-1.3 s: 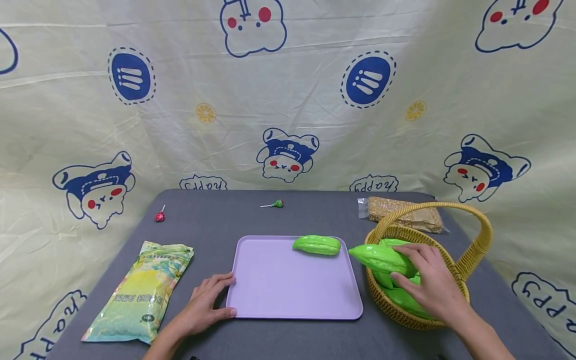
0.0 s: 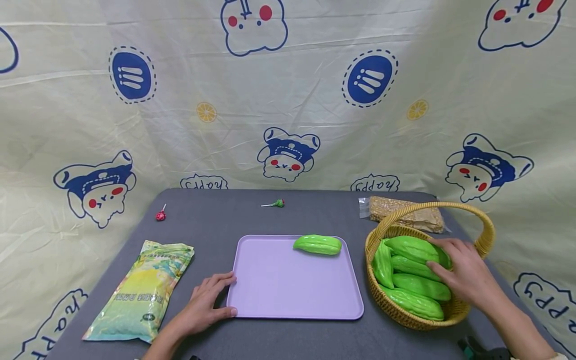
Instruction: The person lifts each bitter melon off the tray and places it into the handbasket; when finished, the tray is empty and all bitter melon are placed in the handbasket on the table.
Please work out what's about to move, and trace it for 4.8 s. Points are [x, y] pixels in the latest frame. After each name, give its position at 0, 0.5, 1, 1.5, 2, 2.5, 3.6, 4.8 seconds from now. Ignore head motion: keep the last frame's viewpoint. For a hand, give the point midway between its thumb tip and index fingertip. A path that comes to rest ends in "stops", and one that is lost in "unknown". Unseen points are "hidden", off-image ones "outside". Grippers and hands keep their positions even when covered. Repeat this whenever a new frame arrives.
right hand: [435, 250] [431, 248] [429, 244] [430, 246] [424, 244] [422, 244] [421, 244] [401, 259]

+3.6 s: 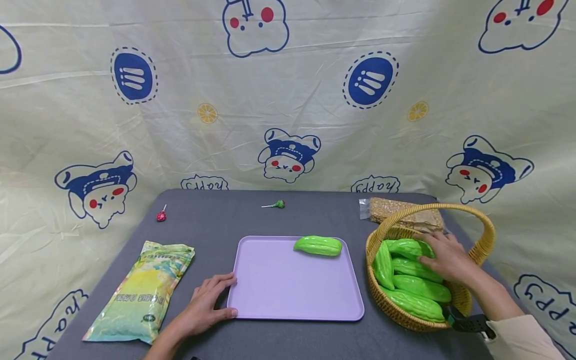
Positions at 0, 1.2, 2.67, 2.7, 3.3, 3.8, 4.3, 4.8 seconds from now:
right hand: [421, 246] [402, 261] [326, 253] [325, 252] [323, 244] stops

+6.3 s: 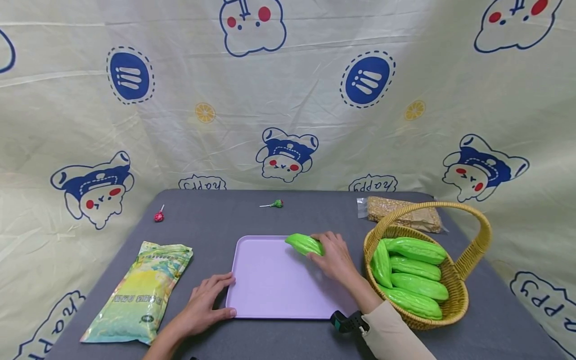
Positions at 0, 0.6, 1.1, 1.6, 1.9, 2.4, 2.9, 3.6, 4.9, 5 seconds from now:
green bitter melon: [308, 246] [309, 246] [326, 252] [356, 261] [372, 265] [400, 268] [417, 266] [419, 268] [416, 265] [416, 265]
right hand: [319, 244] [322, 245] [339, 250] [369, 259] [384, 264] [411, 264] [427, 263] stops

